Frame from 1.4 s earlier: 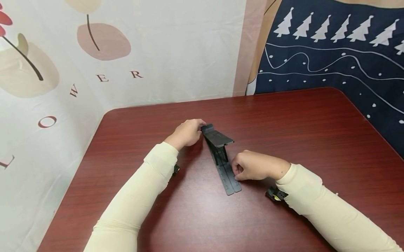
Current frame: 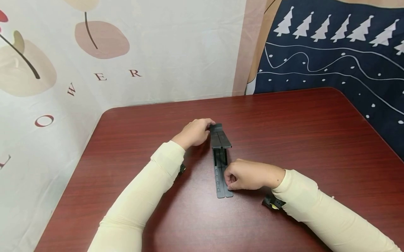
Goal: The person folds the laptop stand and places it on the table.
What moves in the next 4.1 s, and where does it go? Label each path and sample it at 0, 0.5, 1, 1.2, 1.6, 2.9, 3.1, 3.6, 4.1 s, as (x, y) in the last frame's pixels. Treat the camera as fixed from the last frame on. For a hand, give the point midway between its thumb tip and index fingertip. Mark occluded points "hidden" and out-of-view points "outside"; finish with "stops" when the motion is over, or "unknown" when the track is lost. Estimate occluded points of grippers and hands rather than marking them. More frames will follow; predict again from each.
left hand: (207, 127) (203, 131) (202, 135) (203, 136) (206, 140) stops
right hand: (226, 189) (228, 181) (227, 153) (224, 143) (220, 141) stops

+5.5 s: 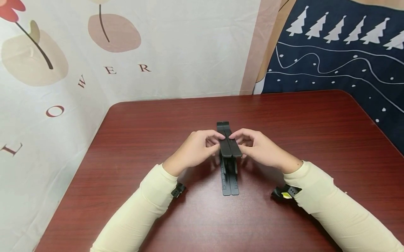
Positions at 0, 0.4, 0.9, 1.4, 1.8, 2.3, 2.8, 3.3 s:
left hand: (216, 143) (216, 146) (217, 153) (217, 159) (216, 161) stops
right hand: (228, 143) (228, 146) (229, 150) (227, 157) (227, 159) (227, 160) (228, 163) unknown

